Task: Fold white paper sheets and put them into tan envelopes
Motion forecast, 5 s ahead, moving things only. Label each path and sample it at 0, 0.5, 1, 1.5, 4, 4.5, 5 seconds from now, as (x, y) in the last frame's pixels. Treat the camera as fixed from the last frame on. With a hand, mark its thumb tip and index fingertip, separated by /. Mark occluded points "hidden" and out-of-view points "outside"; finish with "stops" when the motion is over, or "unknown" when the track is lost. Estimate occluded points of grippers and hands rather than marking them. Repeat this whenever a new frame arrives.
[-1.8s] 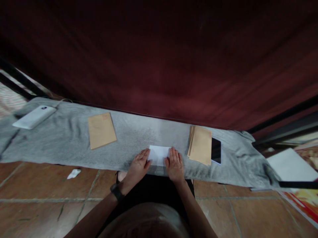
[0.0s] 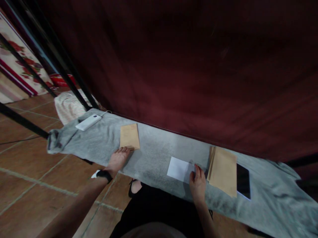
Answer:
folded white paper: (181, 170) (189, 168) (189, 168) (189, 168) (189, 168) (184, 169) (185, 168)
tan envelope: (130, 137) (160, 157) (168, 172) (173, 173) (175, 180) (158, 164) (157, 164)
left hand: (128, 153)/(133, 150) (171, 178)/(175, 173) (161, 187)/(174, 163) (166, 186)/(178, 164) (165, 184)/(177, 169) (152, 172)/(157, 153) (151, 172)/(154, 153)
right hand: (193, 173)/(194, 165) (174, 169)/(170, 166) (181, 183)/(176, 176) unknown

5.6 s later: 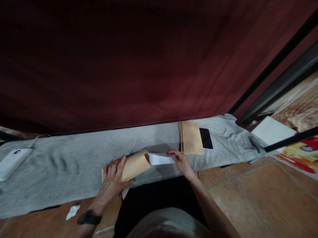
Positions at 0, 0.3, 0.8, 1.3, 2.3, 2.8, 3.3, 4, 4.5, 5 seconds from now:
folded white paper: (161, 159) (162, 158) (162, 154) (161, 153) (168, 149) (168, 152) hidden hidden hidden hidden
tan envelope: (128, 168) (130, 167) (141, 163) (144, 162) (148, 152) (147, 154) (146, 155) (149, 147) stops
left hand: (130, 176)/(124, 158) (133, 175)/(127, 157) (142, 173)/(134, 154) (146, 172)/(139, 153) (134, 169)/(127, 161) (159, 166)/(157, 165) (162, 167)/(159, 166) (146, 161)/(141, 151) (146, 166)/(148, 158) unknown
right hand: (172, 157)/(167, 155) (171, 155)/(168, 155) (168, 152)/(167, 154) (163, 156)/(160, 157) (165, 152)/(165, 154) (167, 155)/(166, 156) (165, 158)/(165, 159) (165, 162)/(161, 156) (160, 163)/(156, 158) (159, 164)/(156, 158)

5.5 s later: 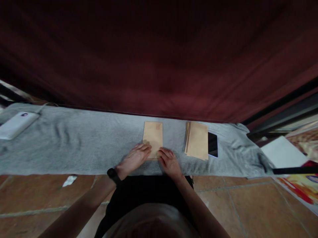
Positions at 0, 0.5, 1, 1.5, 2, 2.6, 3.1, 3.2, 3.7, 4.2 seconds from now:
left hand: (149, 153)/(152, 149) (160, 132)/(162, 125) (160, 146)/(164, 138) (155, 170)/(160, 157) (155, 172)/(160, 158) (149, 166)/(153, 157) (146, 157)/(149, 156) (146, 156)/(149, 155) (145, 155)/(144, 149) (146, 152)/(141, 151)
right hand: (160, 159)/(157, 153) (159, 157)/(156, 152) (159, 157)/(156, 152) (159, 148)/(155, 142) (157, 136)/(157, 128) (159, 163)/(157, 152) (161, 156)/(158, 153) (160, 157)/(157, 153) (155, 166)/(154, 156) (156, 162)/(156, 155)

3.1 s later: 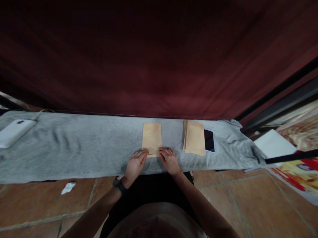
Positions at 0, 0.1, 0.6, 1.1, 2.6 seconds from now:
left hand: (146, 156)/(149, 155) (146, 155)/(149, 155) (145, 155)/(144, 149) (146, 152)/(141, 152) (147, 156)/(144, 158)
right hand: (160, 155)/(157, 152) (160, 156)/(156, 152) (155, 165)/(154, 155) (156, 161)/(156, 155) (157, 166)/(155, 156)

